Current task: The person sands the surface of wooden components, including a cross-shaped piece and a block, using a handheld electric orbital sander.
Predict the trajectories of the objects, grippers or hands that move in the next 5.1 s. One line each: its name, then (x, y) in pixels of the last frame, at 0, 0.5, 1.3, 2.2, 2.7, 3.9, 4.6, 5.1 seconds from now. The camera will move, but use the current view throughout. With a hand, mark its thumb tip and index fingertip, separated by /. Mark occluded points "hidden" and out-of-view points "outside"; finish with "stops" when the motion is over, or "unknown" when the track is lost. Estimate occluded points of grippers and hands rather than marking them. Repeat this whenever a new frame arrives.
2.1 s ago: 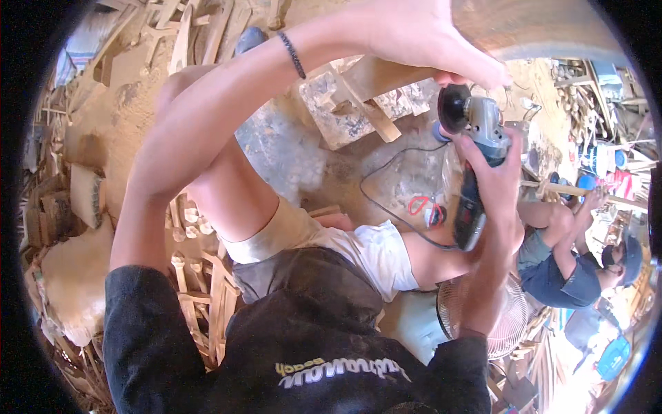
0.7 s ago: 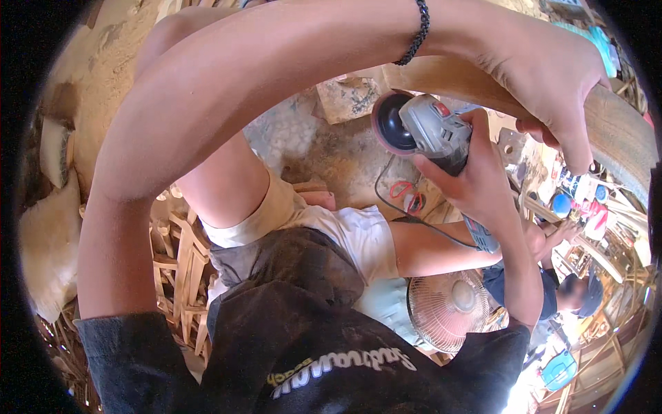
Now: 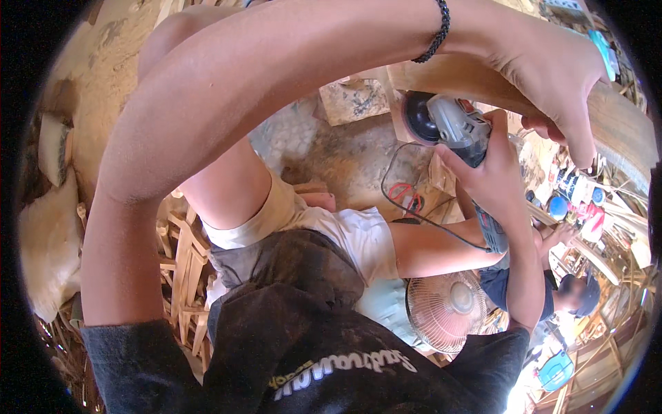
angle grinder with sanding disc: (468, 143) (462, 157) (464, 160) (490, 182) (477, 162) (467, 165) (476, 173) (459, 140)
wooden sword with crossguard: (476, 81) (483, 80) (486, 78) (484, 61) (489, 71) (493, 71) (474, 71) (471, 75)
left hand: (577, 166)/(569, 135) (571, 166)/(565, 135) (581, 151)/(571, 122) (595, 129)/(590, 103) (597, 148)/(594, 127) (605, 136)/(607, 107) (591, 145)/(580, 90) (583, 152)/(568, 113)
right hand: (442, 150)/(484, 113) (438, 170)/(475, 136) (441, 170)/(479, 133) (464, 188)/(500, 157) (451, 173)/(489, 142) (444, 175)/(482, 140) (445, 185)/(486, 146) (437, 153)/(474, 101)

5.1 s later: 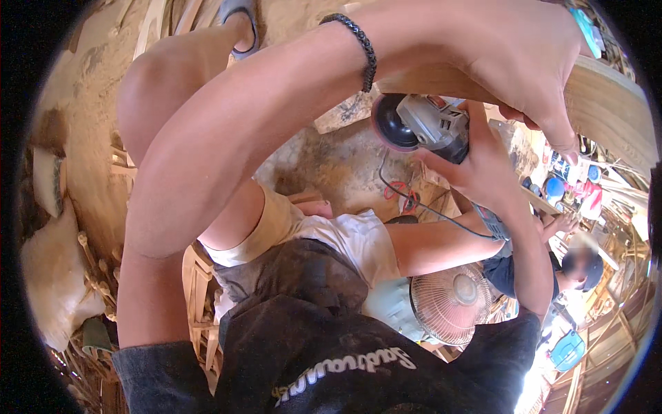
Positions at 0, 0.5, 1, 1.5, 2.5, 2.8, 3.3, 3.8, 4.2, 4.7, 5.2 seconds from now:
angle grinder with sanding disc: (447, 140) (450, 140) (465, 129) (470, 156) (466, 149) (445, 122) (451, 109) (448, 113) (464, 114) (448, 111) (483, 147)
wooden sword with crossguard: (450, 83) (455, 78) (461, 72) (467, 60) (582, 44) (586, 59) (592, 61) (593, 64) (591, 59) (592, 58) (444, 39)
left hand: (568, 153)/(552, 111) (565, 144)/(549, 104) (575, 118)/(556, 84) (570, 89)/(547, 69) (600, 101)/(565, 80) (586, 99)/(553, 91) (584, 104)/(561, 92) (578, 103)/(552, 90) (582, 103)/(559, 94) (595, 108)/(564, 93) unknown
right hand: (425, 155)/(459, 99) (429, 153)/(464, 107) (437, 138)/(475, 105) (449, 170)/(485, 137) (439, 163)/(478, 123) (419, 137)/(452, 92) (427, 123)/(461, 84) (420, 128)/(454, 83) (436, 126)/(472, 88) (426, 124)/(461, 86) (454, 159)/(491, 119)

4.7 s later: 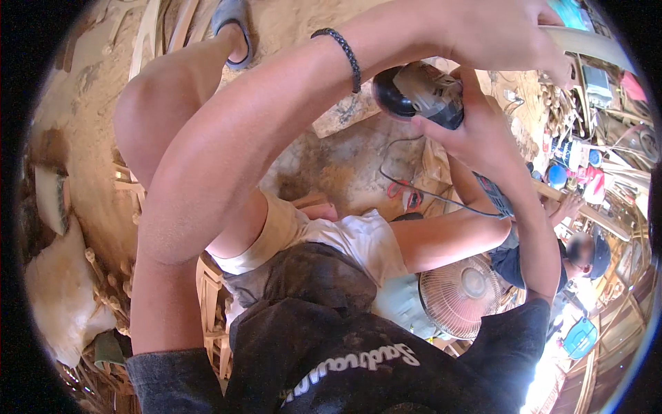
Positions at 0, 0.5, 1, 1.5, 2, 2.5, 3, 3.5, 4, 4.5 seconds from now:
angle grinder with sanding disc: (443, 107) (479, 140) (450, 107) (457, 99) (459, 103) (466, 97) (481, 114) (464, 154) (472, 148) (482, 151)
wooden sword with crossguard: (577, 41) (432, 37) (576, 24) (574, 20) (581, 34) (574, 19) (414, 34) (408, 4) (438, 4) outside
right hand: (422, 121)/(453, 81) (451, 153)/(485, 111) (422, 122)/(446, 83) (434, 115)/(459, 75) (433, 115)/(459, 74) (448, 105)/(479, 77) (456, 112)/(492, 92) (466, 132)/(487, 131) (464, 131)/(492, 133) (478, 136)/(503, 143)

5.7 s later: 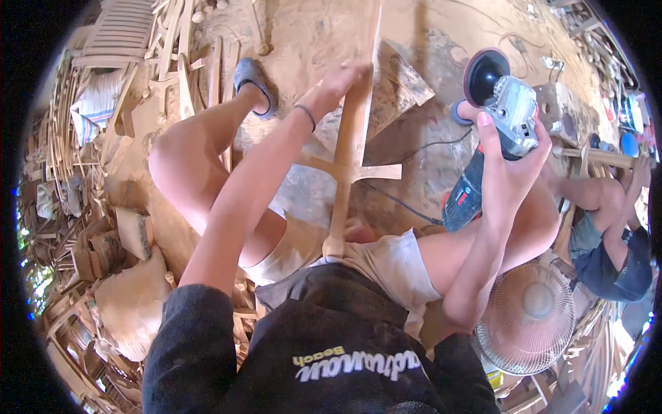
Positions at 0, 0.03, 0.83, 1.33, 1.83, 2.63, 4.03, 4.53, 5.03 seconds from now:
angle grinder with sanding disc: (501, 137) (502, 136) (470, 123) (471, 131) (479, 138) (477, 132) (388, 151) (390, 152) (415, 157)
wooden sword with crossguard: (358, 98) (360, 101) (354, 90) (327, 75) (268, 60) (155, 47) (247, 45) (247, 19) (253, 27)
left hand: (374, 64)/(366, 75) (369, 70)/(357, 75) (335, 172)/(346, 181) (313, 157)/(334, 171) (268, 118)/(306, 127) (165, 106)/(189, 148) (344, 99)/(348, 95) (353, 100)/(355, 96) (304, 98)/(306, 99)
right hand: (484, 116)/(530, 117) (483, 115)/(529, 116) (448, 103)/(500, 93) (463, 90)/(512, 92) (479, 92)/(522, 99) (477, 96)/(514, 96) (368, 142)/(405, 129) (374, 146)/(408, 134) (401, 133)/(432, 128)

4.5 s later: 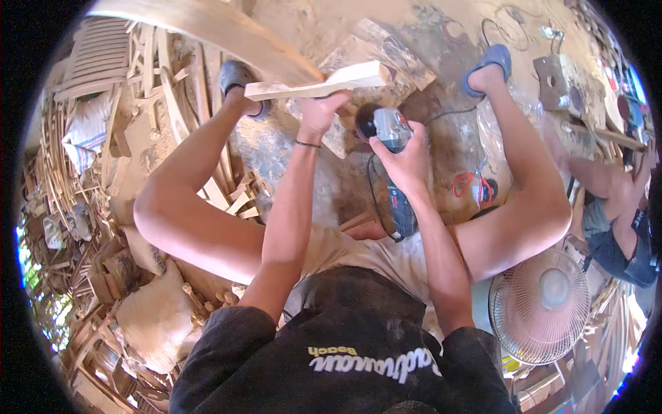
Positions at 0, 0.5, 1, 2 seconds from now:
angle grinder with sanding disc: (393, 145) (420, 148) (421, 146) (462, 171)
wooden sword with crossguard: (217, 26) (223, 35) (156, 20) (63, 98)
left hand: (347, 94)/(348, 89) (292, 102)/(294, 102) (228, 158)/(213, 149) (124, 178)/(156, 129)
right hand: (375, 140)/(410, 123) (403, 125)/(435, 115) (407, 126)/(426, 105) (481, 152)/(459, 117)

